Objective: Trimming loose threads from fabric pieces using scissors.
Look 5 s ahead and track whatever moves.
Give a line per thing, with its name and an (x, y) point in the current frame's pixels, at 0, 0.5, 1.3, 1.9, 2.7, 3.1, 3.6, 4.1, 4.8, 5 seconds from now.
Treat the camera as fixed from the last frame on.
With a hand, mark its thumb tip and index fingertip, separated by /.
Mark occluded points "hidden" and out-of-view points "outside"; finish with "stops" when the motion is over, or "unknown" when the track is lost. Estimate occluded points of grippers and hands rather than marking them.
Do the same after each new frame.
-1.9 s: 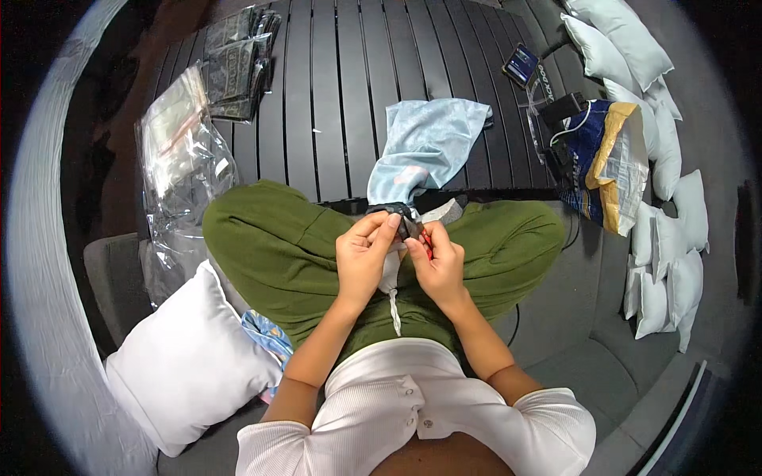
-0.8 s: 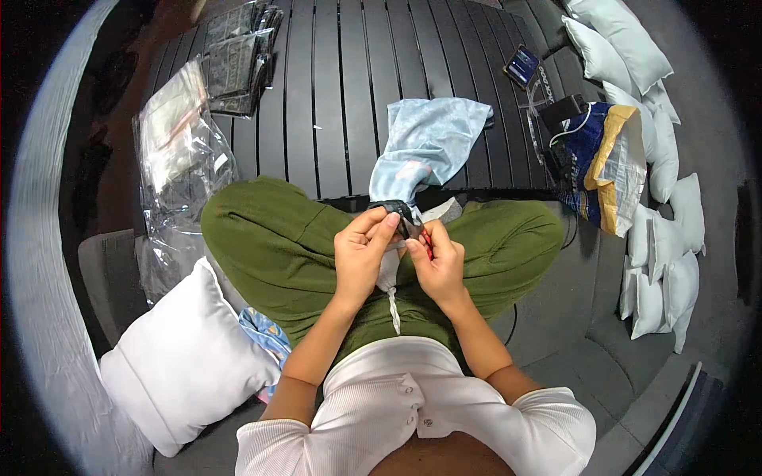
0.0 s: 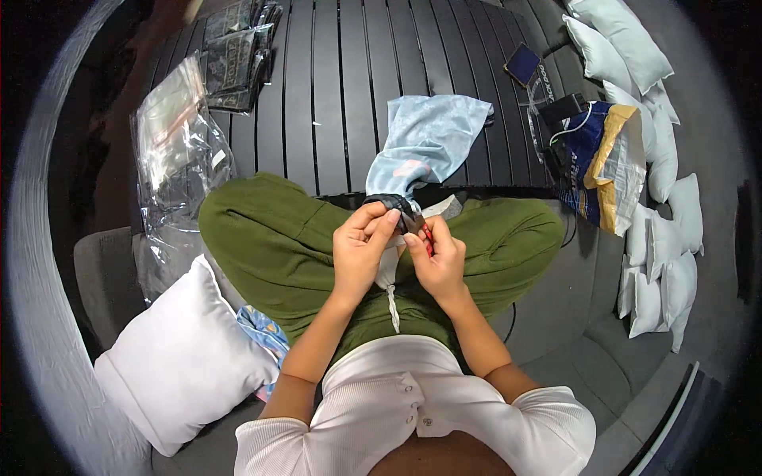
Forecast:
red-handled thread snips: (425, 232) (425, 233) (424, 231) (422, 232) (421, 232) (423, 229) (423, 229) (420, 226) (415, 225) (408, 219)
left hand: (392, 217)/(397, 210) (386, 212)/(391, 211) (386, 213)/(394, 214) (387, 214)/(392, 211) (386, 215)/(391, 212) (384, 210)/(388, 208) (389, 211)/(396, 213) (388, 214)/(393, 215) (386, 218)/(386, 214) (376, 211)/(377, 206)
right hand: (408, 234)/(420, 234) (405, 236)/(420, 235) (408, 233)/(421, 234) (409, 234)/(420, 240) (409, 234)/(419, 240) (405, 236)/(421, 237) (404, 232)/(417, 232) (404, 230)/(420, 234) (399, 227)/(416, 231) (392, 220)/(412, 227)

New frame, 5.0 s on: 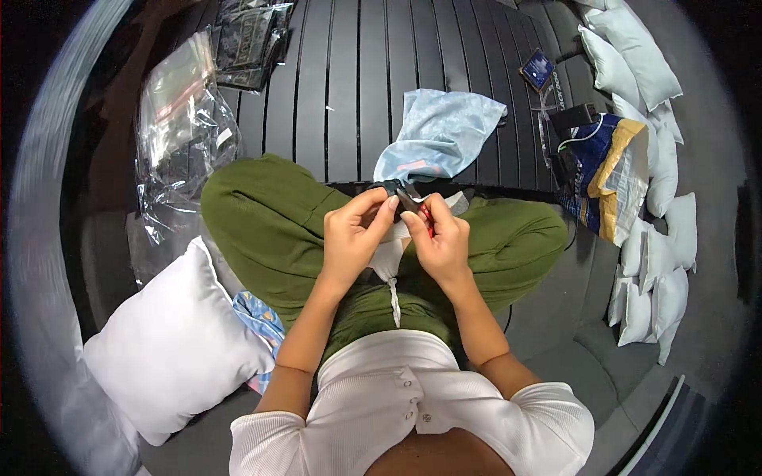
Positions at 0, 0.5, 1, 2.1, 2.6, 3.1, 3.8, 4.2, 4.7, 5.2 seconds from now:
red-handled thread snips: (421, 213) (380, 163) (353, 141) (368, 153) (373, 153) (376, 163) (379, 160) (381, 159) (376, 155) (370, 150)
left hand: (390, 202)/(391, 197) (356, 162)/(360, 160) (341, 145)/(347, 145) (345, 146)/(348, 146) (345, 145)/(349, 146) (341, 146)/(346, 149) (351, 145)/(356, 149) (348, 144)/(355, 146) (350, 148)/(359, 148) (345, 149)/(352, 148)
right hand: (406, 213)/(425, 221) (371, 165)/(387, 171) (353, 143)/(368, 152) (370, 159)/(387, 168) (365, 158)/(382, 165) (364, 164)/(382, 164) (364, 159)/(382, 158) (367, 160)/(382, 162) (365, 156)/(383, 161) (359, 152)/(378, 162)

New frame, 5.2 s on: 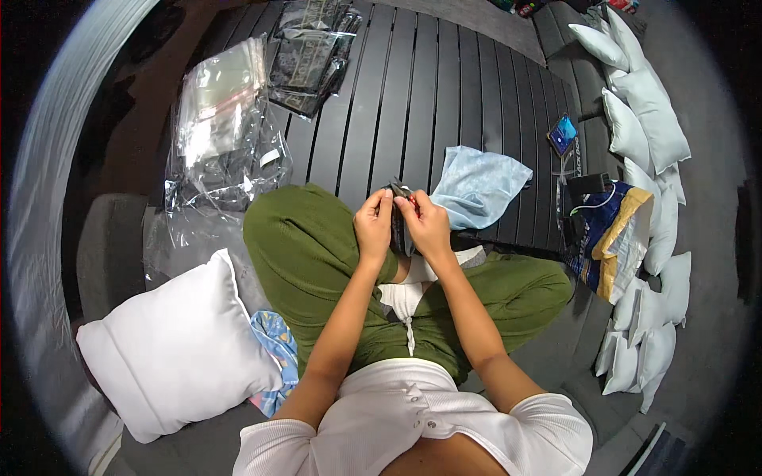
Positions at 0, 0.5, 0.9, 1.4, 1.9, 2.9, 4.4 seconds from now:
camouflage fabric sleeve with light blue reverse side: (468, 192) (475, 192) (478, 191) (348, 261) (404, 336) (453, 305) (460, 292)
red-handled thread snips: (411, 199) (425, 206) (438, 213) (533, 252) (526, 258) (513, 269) (528, 297)
left hand: (388, 193)/(393, 193) (380, 190)/(391, 194) (391, 197)/(403, 205) (169, 198)/(175, 172) (415, 426)/(415, 385) (470, 291)/(471, 296) (447, 272)/(449, 256)
right hand: (401, 199)/(415, 210) (433, 190)/(437, 204) (433, 223)/(447, 214) (496, 266)/(523, 270) (411, 318)/(417, 278) (480, 281)/(503, 282) (495, 292)/(511, 297)

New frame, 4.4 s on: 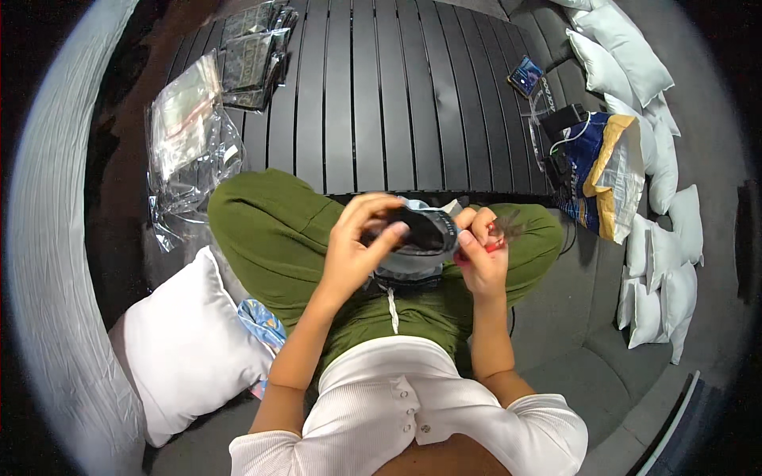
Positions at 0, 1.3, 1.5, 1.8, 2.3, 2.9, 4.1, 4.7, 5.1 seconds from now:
camouflage fabric sleeve with light blue reverse side: (417, 240) (413, 259) (410, 255) (407, 260) (408, 257) (409, 266) (403, 249) stops
red-handled thread snips: (498, 236) (485, 222) (513, 238) (483, 248) (489, 234) (483, 214) (461, 239) (407, 255) (401, 254)
left hand: (397, 221)/(397, 204) (420, 226)/(427, 238) (416, 222)/(422, 233) (416, 229)/(422, 237) (407, 223)/(414, 230) (416, 233)/(421, 221) (394, 221)/(396, 229) (393, 223)/(395, 229) (397, 226)/(399, 229)
right hand: (457, 235)/(478, 239) (456, 236)/(474, 231) (462, 231)/(489, 234) (431, 247)/(468, 244) (443, 222)/(471, 235) (435, 216)/(463, 221) (462, 223)/(459, 239) (410, 261)/(429, 263) (402, 265)/(421, 261)

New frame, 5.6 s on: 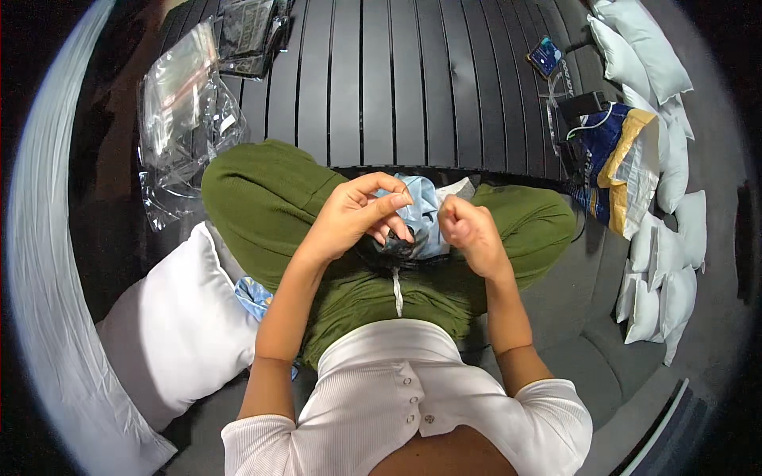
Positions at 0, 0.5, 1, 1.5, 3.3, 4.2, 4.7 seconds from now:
camouflage fabric sleeve with light blue reverse side: (417, 224) (405, 242) (400, 236) (406, 236) (415, 233) (409, 313) (417, 305)
red-handled thread snips: (452, 227) (454, 225) (454, 221) (468, 206) (474, 201) (489, 345) (474, 328)
left hand: (402, 198)/(404, 201) (393, 183)/(402, 192) (380, 186)/(391, 173) (404, 219)/(392, 160) (403, 226)/(411, 210) (398, 321)/(409, 273) (414, 302)/(420, 261)
right hand: (442, 230)/(452, 230) (410, 232)/(442, 231) (416, 210)/(443, 222) (422, 215)/(452, 213) (449, 218)/(469, 215) (444, 333)/(475, 329) (436, 290)/(463, 317)

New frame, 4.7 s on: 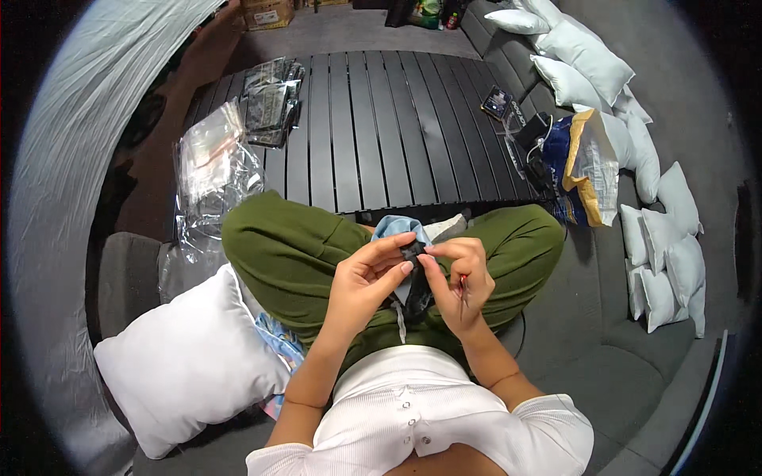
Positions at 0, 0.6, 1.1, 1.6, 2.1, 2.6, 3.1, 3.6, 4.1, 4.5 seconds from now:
camouflage fabric sleeve with light blue reverse side: (412, 271) (419, 251) (415, 240) (410, 234) (409, 233) (407, 228) (402, 231) (384, 226) (390, 209) (404, 212)
red-handled thread snips: (464, 284) (473, 223) (468, 208) (457, 212) (464, 202) (473, 195) (437, 211) (425, 227) (453, 202) (474, 191)
left hand: (409, 268)/(408, 235) (422, 232)/(420, 216) (416, 224)/(418, 213) (412, 213)/(413, 205) (406, 212)/(407, 200) (402, 208)/(405, 201) (384, 204)/(387, 199) (359, 196)/(357, 182) (346, 197)/(350, 187) (351, 214)/(353, 200)
right hand: (426, 258)/(452, 274) (435, 220)/(457, 229) (433, 210)/(456, 216) (425, 213)/(447, 212) (431, 205)/(451, 206) (452, 195)/(461, 198) (414, 223)/(420, 201) (410, 231)/(419, 242) (440, 215)/(442, 207) (468, 205)/(461, 197)

